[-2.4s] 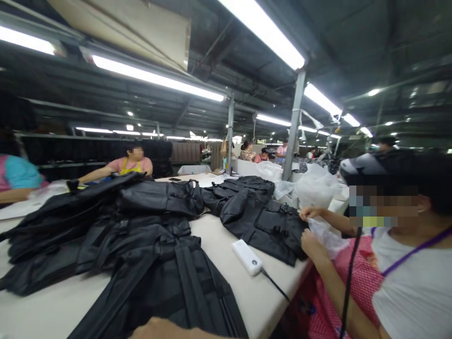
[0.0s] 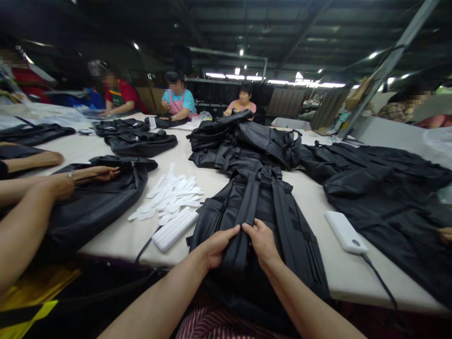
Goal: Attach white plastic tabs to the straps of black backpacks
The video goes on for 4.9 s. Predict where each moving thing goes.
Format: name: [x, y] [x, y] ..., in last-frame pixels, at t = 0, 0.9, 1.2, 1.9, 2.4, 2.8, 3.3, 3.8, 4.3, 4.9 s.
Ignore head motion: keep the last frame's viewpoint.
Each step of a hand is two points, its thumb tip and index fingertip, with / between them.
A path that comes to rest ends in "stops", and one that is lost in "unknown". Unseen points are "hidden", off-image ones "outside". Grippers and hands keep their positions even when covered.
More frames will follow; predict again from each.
black backpack: [258, 237] [260, 224] [259, 219] [254, 219] [253, 235] [253, 240] stops
white plastic tab: hidden hidden hidden [179, 191] [238, 210] [268, 235] [275, 228] [279, 224] [265, 230] [255, 253]
left hand: [242, 225]/[250, 237] [243, 236]/[246, 236] [245, 236]/[244, 240] [245, 236]/[244, 241] [243, 233]/[247, 237] [239, 225]/[243, 233] [235, 222]/[239, 229] [237, 225]/[241, 233] [232, 222]/[238, 230] [241, 222]/[240, 218]
right hand: [243, 222]/[244, 219] [252, 221]/[255, 219] [195, 195]/[198, 195] [191, 193]/[191, 194] [240, 212]/[241, 213] [270, 239]/[268, 238] [275, 232]/[276, 234] [270, 231]/[276, 245] [270, 232]/[269, 238] [242, 226]/[241, 228]

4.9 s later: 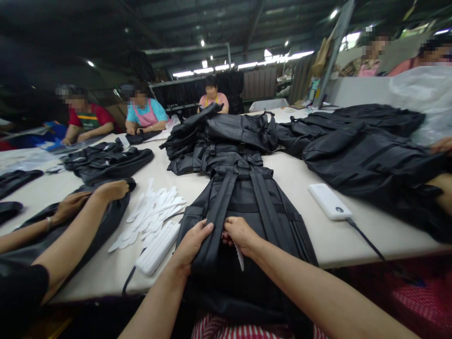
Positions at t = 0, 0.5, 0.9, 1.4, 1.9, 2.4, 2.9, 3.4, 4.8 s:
white plastic tab: [239, 252] [236, 242] [205, 228] [226, 235] [217, 229] [216, 232] [217, 232] [212, 233] hidden
left hand: [216, 226]/[218, 221] [217, 231]/[219, 230] [216, 230]/[220, 229] [214, 229]/[219, 227] [218, 232]/[222, 227] [224, 238]/[226, 235] [221, 238]/[222, 244] [213, 235]/[214, 242] unknown
right hand: [221, 228]/[220, 231] [224, 236]/[224, 237] [223, 234]/[221, 237] [238, 238]/[229, 227] [225, 230]/[222, 232] [220, 234]/[223, 231] [221, 236]/[221, 232] [216, 233]/[220, 235] unknown

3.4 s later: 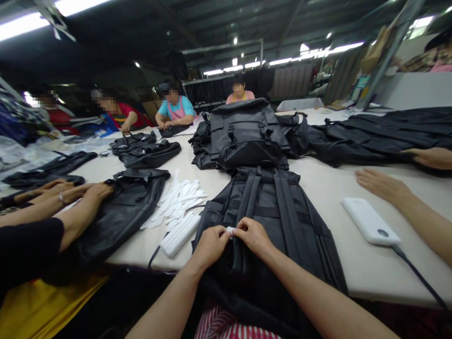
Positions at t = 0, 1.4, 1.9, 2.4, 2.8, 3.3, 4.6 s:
black backpack: [265, 243] hidden hidden [253, 215] [261, 237] [256, 235] [256, 233]

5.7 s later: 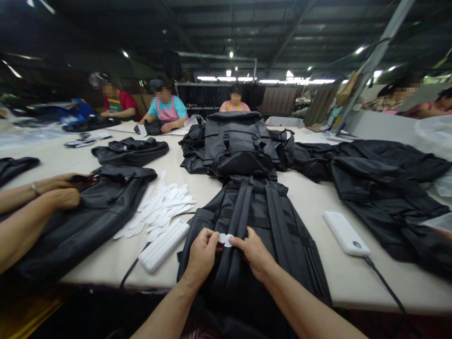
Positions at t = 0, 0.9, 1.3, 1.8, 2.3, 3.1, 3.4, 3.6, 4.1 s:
black backpack: [251, 245] [247, 229] [246, 223] [236, 231] [248, 248] stops
white plastic tab: [225, 239] [237, 242] stops
white plastic tab: hidden hidden hidden [180, 195] [226, 251] [291, 264] [285, 270] [297, 275] [347, 266]
left hand: [220, 232]/[218, 240] [205, 241]/[209, 237] [208, 245]/[214, 236] [204, 241]/[209, 239] [218, 231]/[221, 234] [276, 274]/[296, 274] [287, 272]/[293, 271] [290, 265]/[287, 272] [293, 270]/[275, 248]
right hand: [231, 235]/[237, 225] [229, 198]/[230, 192] [176, 203]/[178, 203] [184, 198]/[186, 199] [226, 253]/[231, 252] [303, 254]/[293, 246] [296, 271]/[285, 265] [295, 282]/[304, 295] [350, 258]/[347, 263]

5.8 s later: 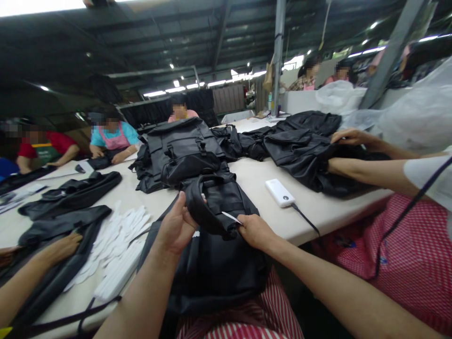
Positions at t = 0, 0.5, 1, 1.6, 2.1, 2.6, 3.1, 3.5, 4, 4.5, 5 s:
black backpack: [208, 245] [203, 244] [202, 243] [202, 242] [200, 241] stops
white plastic tab: [232, 218] [242, 237] [241, 227] [239, 221] [239, 243] [236, 251] [245, 250] [237, 238] [238, 238] [238, 239] [241, 234]
left hand: [188, 195]/[199, 194] [222, 239]/[224, 231] [222, 248]/[224, 246] [226, 253]/[227, 247] [212, 249]/[215, 250] [212, 248]/[216, 249] [225, 253]/[219, 239] [227, 253]/[215, 241] [233, 260]/[222, 253] [217, 235]/[222, 237] [220, 236]/[226, 236]
right hand: [240, 228]/[238, 230] [229, 235]/[224, 236] [233, 229]/[231, 227] [225, 222]/[227, 219] [225, 240]/[229, 241] [220, 243]/[226, 242] [232, 232]/[234, 239] [221, 235]/[229, 240] [224, 229]/[233, 237] [223, 227]/[233, 235] [229, 231]/[232, 244]

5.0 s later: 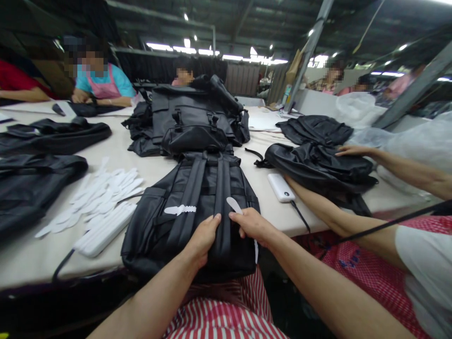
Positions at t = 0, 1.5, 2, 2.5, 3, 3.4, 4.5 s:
black backpack: [194, 217] [203, 216] [203, 216] [204, 216] [201, 215] [198, 217] [194, 219]
white plastic tab: [244, 218] [227, 212] [224, 211] [232, 214] [239, 226] [238, 222] [246, 221]
left hand: [223, 216]/[228, 218] [221, 210]/[221, 209] [220, 209]/[218, 205] [221, 210]/[220, 208] [219, 209]/[216, 205] [219, 213]/[218, 210] [221, 219]/[223, 220]
right hand: [232, 213]/[233, 226] [229, 230]/[229, 223] [228, 229]/[228, 222] [236, 221]/[232, 218] [228, 208]/[226, 221] [221, 214]/[227, 217] [233, 210]/[232, 215]

